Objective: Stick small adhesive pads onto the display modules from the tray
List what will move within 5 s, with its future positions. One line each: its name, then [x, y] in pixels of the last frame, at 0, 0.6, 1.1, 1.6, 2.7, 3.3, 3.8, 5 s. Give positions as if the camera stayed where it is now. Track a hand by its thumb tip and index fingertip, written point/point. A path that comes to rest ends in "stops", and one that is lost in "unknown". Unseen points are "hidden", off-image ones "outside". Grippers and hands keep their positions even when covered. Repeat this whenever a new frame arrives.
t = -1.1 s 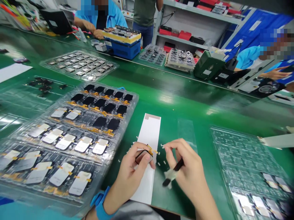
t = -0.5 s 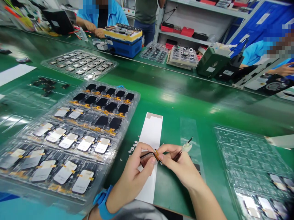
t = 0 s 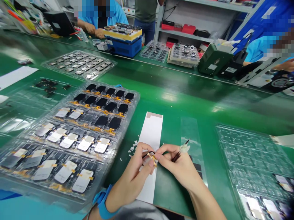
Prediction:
black tweezers with taped handle: [181, 152] [180, 149] [168, 110] [165, 111] [205, 169] [206, 169] [212, 173] [204, 173]
display module with orange flex cable: [149, 159] [149, 157] [150, 150] [151, 150] [159, 156] [160, 155] [151, 157] hidden
left hand: [152, 157]/[152, 157] [154, 155]/[151, 155] [153, 151]/[156, 151] [152, 152]/[156, 152] [157, 150]/[161, 151] [158, 150]/[161, 152] [160, 154]/[153, 155] [82, 120]/[95, 117]
right hand: [153, 154]/[155, 159] [157, 149]/[159, 154] [155, 106]/[160, 111] [154, 110]/[158, 112] [185, 158]/[189, 163] [185, 158]/[190, 162] [191, 159]/[197, 163] [186, 163]/[193, 166]

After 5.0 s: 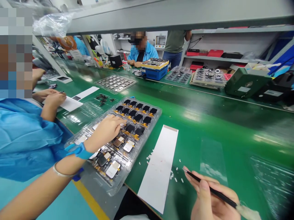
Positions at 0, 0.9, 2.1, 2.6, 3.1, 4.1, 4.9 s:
black tweezers with taped handle: [221, 196] [219, 201] [185, 197] [201, 184] [184, 191] [196, 190] [208, 180]
display module with orange flex cable: [130, 129] [152, 158] [172, 169] [167, 161] [172, 168] [167, 162] [173, 172]
left hand: [120, 124]/[127, 123] [153, 159]/[160, 158] [179, 168]/[181, 171] [172, 159]/[172, 164] [177, 166]/[179, 169] [172, 161]/[174, 162] [178, 171]/[177, 172]
right hand: [201, 180]/[208, 185] [202, 182]/[192, 178] [188, 174]/[183, 166] [191, 166]/[194, 177] [183, 170]/[181, 164] [191, 171]/[184, 169] [182, 170]/[178, 176]

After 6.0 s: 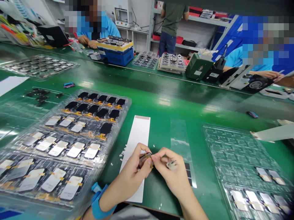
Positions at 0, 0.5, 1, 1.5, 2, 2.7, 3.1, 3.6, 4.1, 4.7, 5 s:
black tweezers with taped handle: [170, 164] [170, 167] [173, 181] [176, 165] [176, 164] [177, 160] [174, 155] [163, 114] stops
display module with orange flex cable: [145, 159] [145, 158] [144, 159] [146, 163] [147, 162] [148, 162] [148, 160] [142, 147] stops
left hand: [151, 156]/[150, 158] [151, 155]/[148, 158] [147, 154]/[148, 160] [152, 162]/[151, 163] [151, 160]/[152, 162] [153, 162]/[153, 162] [152, 160]/[152, 160] [143, 149]/[147, 145] stops
right hand: [152, 156]/[155, 164] [156, 158]/[155, 157] [159, 161]/[159, 162] [153, 162]/[155, 167] [153, 161]/[155, 165] [154, 159]/[157, 165] [156, 155]/[157, 160] [153, 110]/[154, 112] [152, 113]/[156, 114] stops

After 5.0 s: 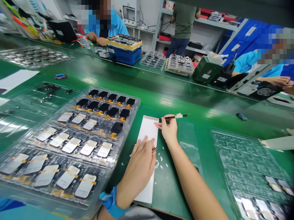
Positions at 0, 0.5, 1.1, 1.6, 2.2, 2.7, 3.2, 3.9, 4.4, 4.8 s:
black tweezers with taped handle: [172, 117] [171, 117] [172, 116] [198, 112] [213, 172] [209, 167] [208, 166] [207, 166] [206, 165] [217, 172]
display module with orange flex cable: [154, 149] [153, 149] [155, 148] [156, 136] [168, 162] [168, 160] [168, 160] [167, 158] [166, 159] [159, 162]
white adhesive pad backing sheet: [147, 137] [147, 137] [147, 135] [154, 132] [149, 133] stops
left hand: [153, 152]/[157, 147] [153, 151]/[158, 147] [154, 149]/[159, 146] [159, 134]/[156, 134] [168, 153]/[166, 156] [166, 153]/[166, 155] [166, 154]/[167, 156] [168, 153]/[167, 154] [169, 155]/[164, 157] [164, 156]/[161, 163]
right hand: [161, 115]/[165, 117] [160, 115]/[162, 117] [163, 114]/[163, 113] [183, 107]/[185, 110] [188, 164]/[194, 168] [187, 162]/[192, 164] [187, 161]/[191, 163] [186, 161]/[191, 164] [187, 161]/[191, 162] [194, 161]/[200, 164]

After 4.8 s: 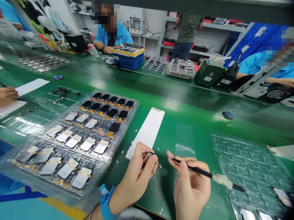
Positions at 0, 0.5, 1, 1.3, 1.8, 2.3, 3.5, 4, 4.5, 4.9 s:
black tweezers with taped handle: [204, 173] [203, 180] [201, 180] [202, 180] [204, 180] [183, 195] [172, 169] [158, 177] [177, 160] [175, 157]
display module with orange flex cable: [148, 159] [107, 125] hidden hidden hidden [102, 126] stops
display module with orange flex cable: [114, 127] [114, 127] [114, 127] [114, 127] [118, 126] [143, 172] [148, 158] [150, 159] [146, 156] [149, 158]
left hand: [153, 155]/[152, 161] [112, 119]/[109, 121] [103, 130]/[109, 125] [102, 131]/[108, 126] [112, 126]/[116, 124] [146, 174]/[150, 179] [154, 156]/[156, 159] [155, 157]/[157, 160] [152, 153]/[154, 156] [155, 156]/[153, 161]
right hand: [183, 161]/[188, 164] [179, 167]/[186, 171] [178, 166]/[183, 171] [177, 166]/[181, 170] [179, 167]/[184, 169] [170, 173]/[169, 168] [169, 153]/[166, 154] [160, 157]/[156, 154] [169, 151]/[166, 154] [165, 151]/[166, 156]

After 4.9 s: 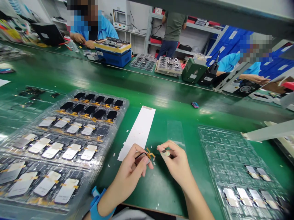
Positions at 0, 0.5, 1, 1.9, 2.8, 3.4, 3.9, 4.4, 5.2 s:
black tweezers with taped handle: [167, 153] [171, 152] [169, 159] [168, 158] [169, 108] [164, 106] [165, 107] [158, 106] [157, 105]
display module with orange flex cable: [142, 158] [146, 160] [145, 160] [144, 160] [141, 152] stops
left hand: [148, 155]/[146, 159] [151, 159]/[147, 163] [149, 158]/[147, 162] [150, 158]/[147, 161] [142, 154]/[145, 150] [141, 156]/[146, 150] [141, 155]/[144, 158] stops
right hand: [158, 148]/[158, 153] [153, 156]/[152, 163] [151, 157]/[151, 162] [150, 157]/[153, 163] [160, 103]/[159, 105] [155, 104]/[156, 104] [156, 104]/[157, 104] [150, 104]/[152, 104] [150, 101]/[150, 101]

